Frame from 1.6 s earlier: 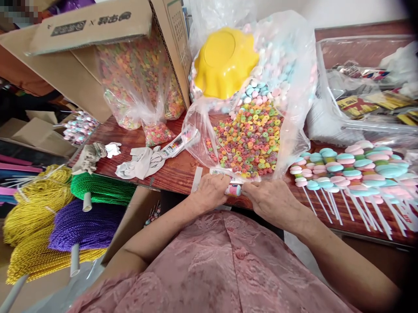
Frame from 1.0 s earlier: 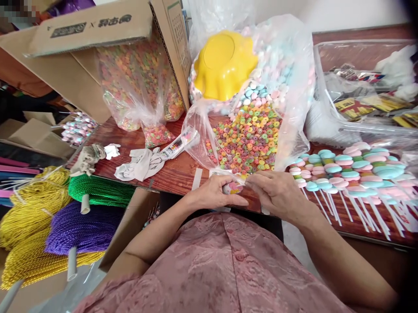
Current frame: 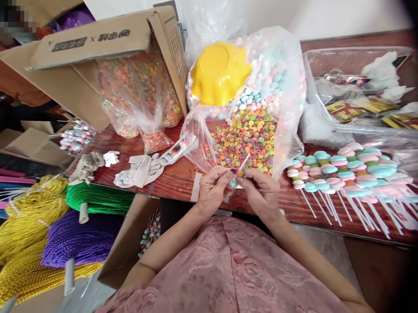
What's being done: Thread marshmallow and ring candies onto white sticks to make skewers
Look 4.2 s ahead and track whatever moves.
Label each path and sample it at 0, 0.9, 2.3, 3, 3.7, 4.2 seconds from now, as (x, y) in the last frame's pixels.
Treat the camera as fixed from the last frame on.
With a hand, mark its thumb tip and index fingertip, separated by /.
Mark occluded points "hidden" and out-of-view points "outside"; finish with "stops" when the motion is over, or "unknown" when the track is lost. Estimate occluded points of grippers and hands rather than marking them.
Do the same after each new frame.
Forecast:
wrapped marshmallow skewer: (233, 183) (219, 215) (258, 180) (245, 194) (229, 197) (231, 193)
left hand: (232, 173)/(235, 175) (244, 205)/(236, 213) (269, 173)/(265, 179) (256, 191)/(251, 197) (239, 192)/(235, 199) (240, 190)/(237, 197)
right hand: (237, 180)/(236, 184) (250, 202)/(235, 199) (256, 184)/(257, 168) (279, 187)/(273, 186) (300, 198)/(297, 203) (296, 200)/(292, 206)

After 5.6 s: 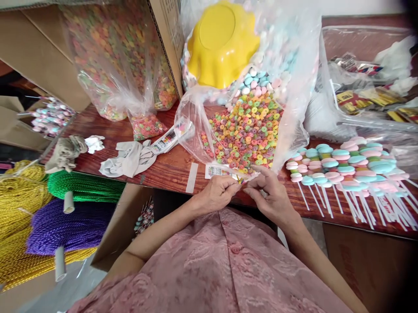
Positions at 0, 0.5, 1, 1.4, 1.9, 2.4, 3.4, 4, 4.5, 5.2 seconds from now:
wrapped marshmallow skewer: (234, 181) (240, 181) (238, 185) (236, 187) (227, 211) (220, 217) (217, 161) (224, 157) (234, 178) (222, 176)
gold twist tie: (241, 180) (244, 175) (241, 177) (241, 182) (247, 205) (242, 228) hidden (226, 176) hidden hidden
left hand: (242, 185)/(229, 195) (246, 181)/(234, 192) (248, 184)/(235, 195) (243, 188)/(233, 199) (248, 212)/(239, 213) (239, 242)/(235, 233) (229, 155)/(231, 147) (223, 158)/(237, 184) (227, 184)/(235, 180) (227, 181)/(227, 179)
right hand: (248, 187)/(249, 167) (246, 188)/(248, 188) (248, 187)/(248, 194) (244, 191)/(245, 196) (255, 207)/(248, 210) (245, 224)/(238, 225) (236, 172)/(234, 182) (230, 179)/(232, 183) (239, 168)/(235, 172) (228, 180)/(234, 183)

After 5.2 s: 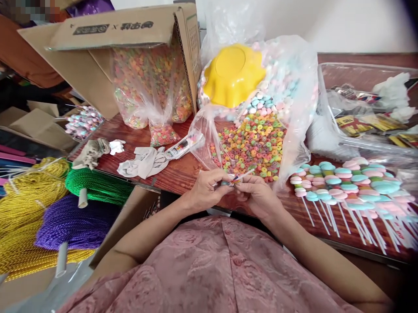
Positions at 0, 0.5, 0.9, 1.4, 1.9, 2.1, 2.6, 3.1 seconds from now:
wrapped marshmallow skewer: (229, 182) (148, 225) hidden hidden hidden hidden hidden hidden
left hand: (233, 187)/(234, 185) (156, 224)/(161, 221) (230, 225)/(231, 230) (255, 190)/(258, 192) (240, 188)/(240, 185) (240, 187)/(237, 189) (236, 188)/(237, 192) (233, 193)/(235, 192)
right hand: (234, 186)/(240, 189) (231, 203)/(232, 204) (294, 183)/(294, 184) (320, 200)/(314, 196) (306, 203)/(300, 203) (304, 206)/(303, 203) (313, 205)/(309, 206) unknown

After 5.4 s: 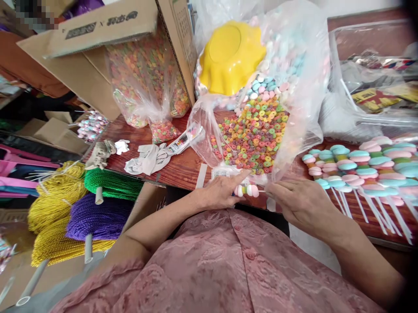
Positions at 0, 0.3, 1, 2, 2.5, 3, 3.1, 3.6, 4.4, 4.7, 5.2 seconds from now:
pastel marshmallow skewer: (247, 190) (246, 180) (234, 176) (245, 152) (236, 153) (228, 157) (228, 158) (227, 162) (227, 165) (222, 169) (229, 167)
clear printed candy wrapper: (225, 174) (219, 170) (221, 169) (219, 127) (199, 121) (200, 129) (201, 129) (200, 133) (199, 138) (196, 138) (198, 144)
left hand: (244, 200)/(250, 171) (240, 192)/(252, 158) (221, 175)/(224, 173) (228, 175)/(226, 162) (221, 119)/(220, 131) (215, 121)/(218, 138) (215, 123)/(219, 141) (215, 128)/(221, 147) (210, 133)/(220, 151) (212, 135)/(220, 150) (215, 144)/(225, 155)
right hand: (282, 196)/(270, 199) (270, 184)/(266, 188) (260, 184)/(248, 186) (261, 169)/(258, 178) (256, 175)/(253, 181) (244, 179)/(240, 183) (245, 178)/(242, 184) (246, 181)/(240, 177) (245, 184)/(237, 177) (236, 190)/(229, 189) (243, 183)/(239, 181)

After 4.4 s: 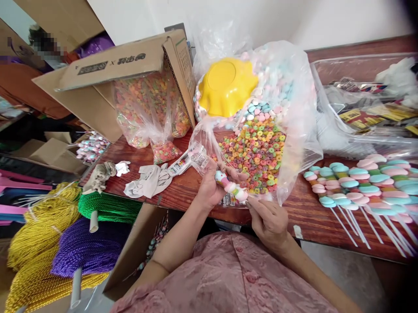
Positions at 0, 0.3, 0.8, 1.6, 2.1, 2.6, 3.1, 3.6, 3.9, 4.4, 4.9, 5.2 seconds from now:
pastel marshmallow skewer: (231, 187) (227, 192) (234, 189) (233, 185) (233, 186) (223, 193) (227, 185) (225, 188) (226, 189) (221, 186) (217, 181) (210, 174)
clear printed candy wrapper: (201, 161) (199, 161) (201, 167) (206, 161) (206, 164) (203, 165) (208, 166) (206, 170) (207, 170) (205, 169) (196, 170) (196, 164)
left hand: (213, 157)/(223, 173) (215, 160)/(223, 172) (219, 169)/(228, 178) (211, 153)/(222, 161) (216, 156)/(224, 170) (218, 163)/(219, 175) (226, 166)/(228, 177) (216, 162)/(223, 178) (222, 171)/(226, 185) (218, 167)/(224, 177) (209, 169)/(220, 179) (218, 175)/(225, 180)
right hand: (251, 206)/(242, 199) (242, 214)/(236, 213) (249, 205)/(244, 203) (250, 200)/(245, 201) (248, 203)/(242, 201) (234, 209)/(234, 217) (240, 203)/(238, 211) (240, 206)/(235, 208) (239, 203)/(238, 211) (240, 202)/(234, 206) (231, 191)/(232, 200) (223, 189)/(225, 198)

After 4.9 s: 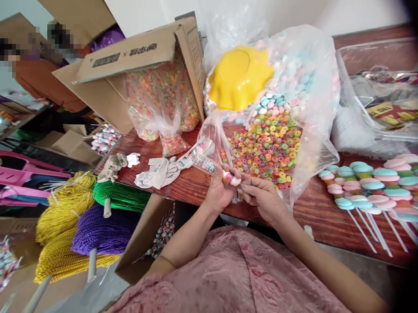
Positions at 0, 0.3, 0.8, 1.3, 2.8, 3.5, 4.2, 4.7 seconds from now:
pastel marshmallow skewer: (225, 176) (219, 168) (223, 172) (217, 175) (219, 173) (225, 160) (253, 169) (260, 204)
clear printed candy wrapper: (205, 163) (205, 157) (207, 157) (205, 157) (208, 160) (222, 150) (260, 160) (260, 204)
left hand: (218, 162)/(228, 173) (227, 169)/(234, 174) (210, 149)/(216, 160) (209, 152)/(217, 162) (221, 158)/(225, 168) (240, 170)/(240, 179) (251, 195)/(241, 206) (251, 211)/(246, 216)
right hand: (240, 186)/(241, 195) (232, 184)/(233, 193) (237, 185)/(234, 187) (228, 187)/(228, 195) (231, 185)/(229, 190) (235, 189)/(234, 197) (247, 190)/(233, 188) (257, 213)/(252, 202)

